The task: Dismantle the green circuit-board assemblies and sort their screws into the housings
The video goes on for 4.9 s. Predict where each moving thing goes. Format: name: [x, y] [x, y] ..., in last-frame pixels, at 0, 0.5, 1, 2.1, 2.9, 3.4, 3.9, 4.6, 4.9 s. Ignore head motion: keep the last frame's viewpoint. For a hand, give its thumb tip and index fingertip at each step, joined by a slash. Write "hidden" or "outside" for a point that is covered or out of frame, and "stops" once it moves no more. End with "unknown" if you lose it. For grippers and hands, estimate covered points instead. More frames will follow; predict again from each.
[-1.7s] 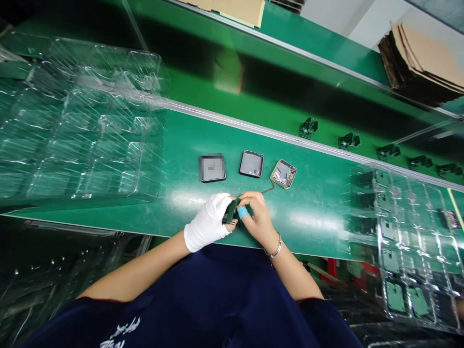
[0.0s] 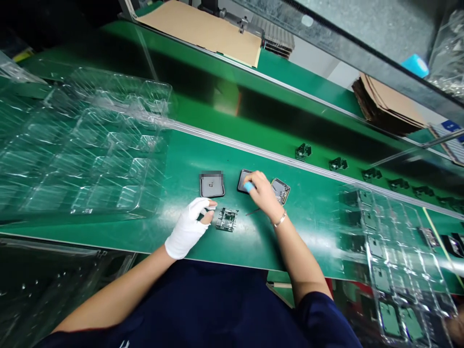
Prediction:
green circuit-board assembly: [226, 219] [226, 219] [226, 220] [227, 229] [227, 218] [226, 218] [224, 217] [230, 221] [237, 216]
black L-shaped hex key: [260, 208] [260, 208] [260, 208] [260, 208] [241, 215] [238, 212] [237, 212] [250, 216] [257, 218]
left hand: [214, 210]/[217, 206] [223, 227]/[218, 237] [230, 221]/[229, 207] [228, 215]/[227, 219] [223, 227]/[225, 207] [221, 227]/[225, 207] [222, 226]/[223, 207] [224, 231]/[225, 213] [230, 229]/[230, 201]
right hand: [246, 183]/[241, 187] [228, 227]/[227, 229] [240, 216]/[237, 219] [240, 224]/[230, 220] [252, 218]/[243, 216] [246, 218]/[238, 217] [246, 221]/[236, 219] [247, 215]/[242, 216] [238, 230]/[234, 227]

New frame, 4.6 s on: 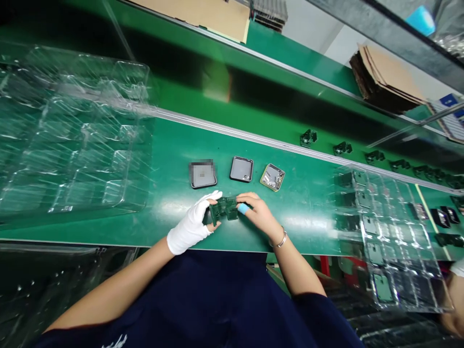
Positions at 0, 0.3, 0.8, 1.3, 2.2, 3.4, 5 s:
green circuit-board assembly: [223, 210] [230, 205] [232, 210] [236, 208] [229, 209] [275, 141] [283, 125]
black L-shaped hex key: [243, 203] [249, 204] [260, 206] stops
left hand: [218, 220]/[218, 202] [224, 218]/[222, 190] [227, 219]/[227, 196] [232, 210]/[224, 220] [229, 203]/[233, 198] [200, 196]/[202, 197] [168, 202]/[182, 180]
right hand: [240, 204]/[236, 204] [232, 218]/[229, 216] [276, 177]/[270, 175] [237, 221]/[227, 219] [236, 203]/[232, 204] [276, 143]/[281, 139] [210, 219]/[207, 183]

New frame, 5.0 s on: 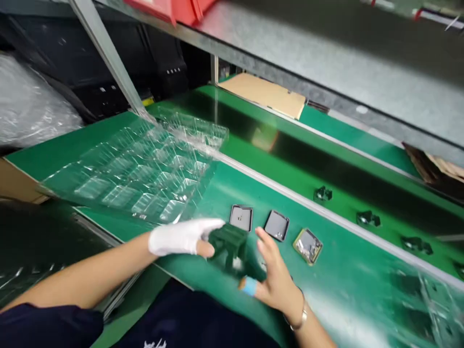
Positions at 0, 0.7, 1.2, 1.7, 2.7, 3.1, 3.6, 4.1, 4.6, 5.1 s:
green circuit-board assembly: [228, 246] [264, 282] stops
left hand: [218, 250]/[228, 226] [243, 221]/[240, 223] [257, 248]/[250, 250] [256, 244]/[248, 252] [254, 247]/[246, 259] [251, 246]/[242, 258] [248, 245]/[243, 254] [257, 250]/[247, 262] [256, 252]/[241, 260] [257, 257]/[242, 264]
right hand: [242, 280]/[253, 242] [257, 273]/[259, 247] [262, 254]/[255, 251] [260, 254]/[255, 250] [260, 249]/[254, 248] [258, 252]/[256, 251] [258, 254]/[253, 251] [261, 252]/[255, 250] [262, 254]/[255, 253] [261, 255]/[257, 258]

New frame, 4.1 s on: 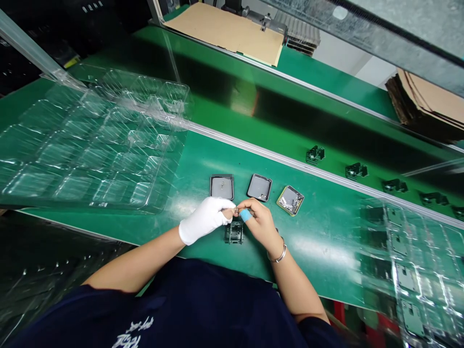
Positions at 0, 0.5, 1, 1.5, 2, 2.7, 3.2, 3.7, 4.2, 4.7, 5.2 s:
green circuit-board assembly: [233, 232] [233, 232] [233, 232] [233, 232] [233, 232] [233, 232] [228, 256] [230, 247] [233, 246] [236, 244] [236, 227]
left hand: [237, 210]/[229, 222] [236, 212]/[223, 222] [238, 216]/[224, 225] [236, 213]/[233, 223] [220, 188]/[215, 195] [235, 230]/[231, 232] [229, 265]/[231, 221] [233, 247]/[236, 228] [234, 247]/[237, 230] [239, 231]/[242, 228] [236, 229]/[238, 214]
right hand: [242, 211]/[236, 211] [242, 213]/[236, 213] [242, 214]/[239, 217] [245, 217]/[233, 215] [249, 205]/[249, 204] [231, 233]/[236, 228] [248, 237]/[248, 238] [241, 242]/[236, 243] [243, 237]/[240, 239] [244, 237]/[240, 238] [268, 206]/[263, 204]

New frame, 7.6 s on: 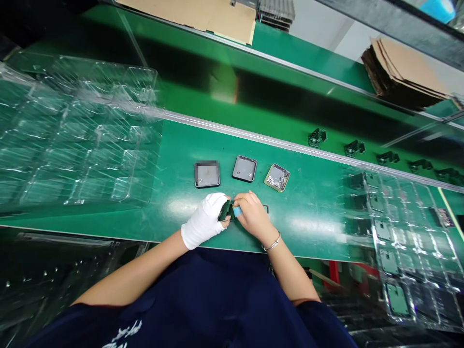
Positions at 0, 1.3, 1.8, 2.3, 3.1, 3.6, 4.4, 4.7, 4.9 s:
green circuit-board assembly: [227, 211] [223, 221] [231, 211] [227, 205] [228, 203] [235, 204] stops
black L-shaped hex key: [265, 206] [265, 206] [245, 202] [240, 201] [240, 201] [244, 199] [253, 194] stops
left hand: [228, 214]/[231, 201] [223, 206]/[223, 211] [227, 223]/[226, 201] [222, 214]/[226, 195] [223, 214]/[226, 196] [232, 221]/[229, 192] [227, 212]/[228, 195] [236, 209]/[231, 215] [231, 206]/[228, 211]
right hand: [241, 209]/[233, 208] [236, 211]/[227, 209] [258, 208]/[249, 204] [248, 207]/[240, 206] [248, 211]/[239, 210] [246, 208]/[245, 208] [277, 181]/[272, 180] [239, 213]/[235, 214] [241, 209]/[237, 210]

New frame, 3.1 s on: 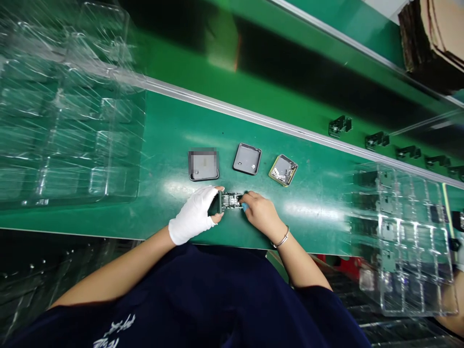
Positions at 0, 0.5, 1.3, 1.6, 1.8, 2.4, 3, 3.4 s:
green circuit-board assembly: [227, 201] [235, 206] [236, 208] [236, 208] [236, 208] [232, 205] [234, 205] [232, 209]
black L-shaped hex key: [240, 196] [245, 195] [256, 194] stops
left hand: [222, 211]/[224, 191] [232, 221]/[229, 188] [226, 212]/[228, 193] [238, 213]/[231, 217] [232, 209]/[228, 212] [231, 198]/[236, 193] [233, 195]/[233, 188] [198, 180]/[197, 173]
right hand: [249, 207]/[239, 205] [247, 207]/[246, 207] [282, 175]/[277, 173] [241, 217]/[235, 218] [242, 211]/[238, 212] [242, 200]/[238, 199] [241, 198]/[239, 192] [233, 222]/[237, 195]

